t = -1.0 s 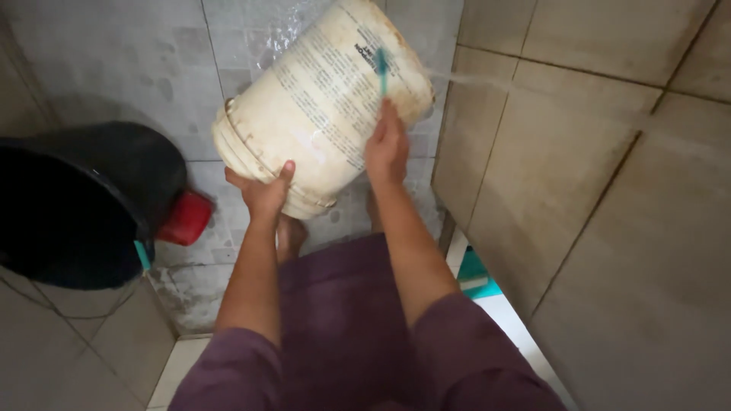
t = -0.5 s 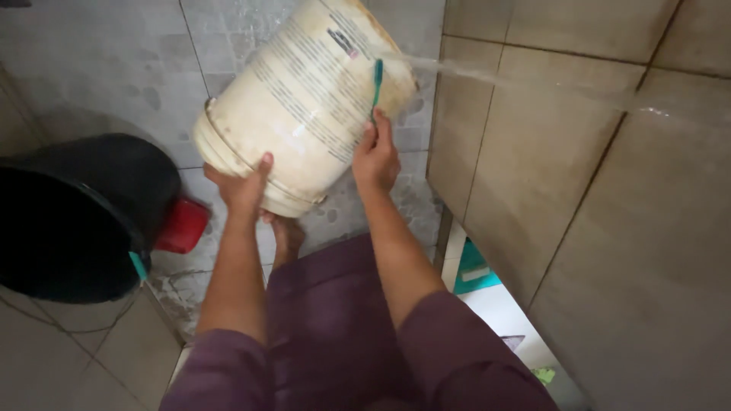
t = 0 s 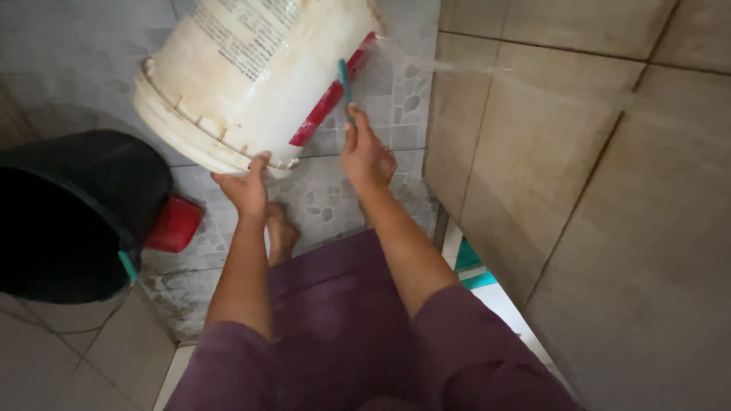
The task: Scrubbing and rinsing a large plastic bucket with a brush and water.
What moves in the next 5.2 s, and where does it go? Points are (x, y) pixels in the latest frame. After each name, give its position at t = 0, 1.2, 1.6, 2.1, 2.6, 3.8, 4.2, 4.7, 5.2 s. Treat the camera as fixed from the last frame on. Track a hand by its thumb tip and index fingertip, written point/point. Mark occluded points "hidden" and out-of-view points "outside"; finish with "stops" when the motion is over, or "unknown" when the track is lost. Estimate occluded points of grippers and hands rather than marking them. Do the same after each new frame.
white plastic bucket with red label: (260, 71) (298, 106) (273, 88) (280, 103) (278, 100) (309, 54) (306, 95) (296, 84) (302, 88)
teal toothbrush: (347, 91) (430, 102) (382, 109) (385, 75) (348, 59) (412, 39) (361, 85) (381, 5) (406, 23)
left hand: (263, 156)/(226, 156) (222, 178)/(207, 150) (188, 151)/(159, 124) (193, 162)/(166, 132) (198, 160)/(168, 128) (216, 117)/(180, 80) (226, 152)/(192, 131) (223, 149)/(190, 132) (220, 143)/(192, 118)
right hand: (348, 127)/(353, 105) (434, 120)/(437, 108) (397, 130)/(394, 121) (395, 94)/(393, 87) (364, 85)/(359, 71) (427, 64)/(424, 52) (381, 106)/(376, 93) (385, 38)/(382, 29) (413, 47)/(413, 46)

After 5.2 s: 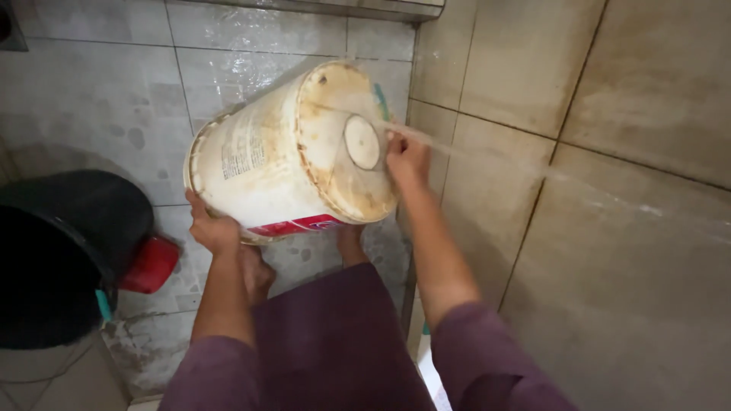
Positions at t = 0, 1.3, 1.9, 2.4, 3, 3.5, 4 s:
white plastic bucket with red label: (291, 158) (295, 152) (293, 148) (296, 149) (289, 135) (293, 139) (289, 128)
teal toothbrush: (386, 114) (332, 156) (386, 123) (382, 188) (411, 157) (409, 159) (367, 121)
left hand: (211, 209)/(186, 186) (217, 216)/(187, 192) (214, 214)/(188, 198) (212, 212)/(193, 199) (225, 219)/(186, 205) (225, 214)/(188, 201) (226, 212)/(191, 201)
right hand: (392, 134)/(392, 131) (354, 173)/(352, 160) (399, 139)/(396, 127) (394, 208)/(391, 198) (417, 177)/(416, 166) (419, 172)/(419, 162) (369, 142)/(367, 130)

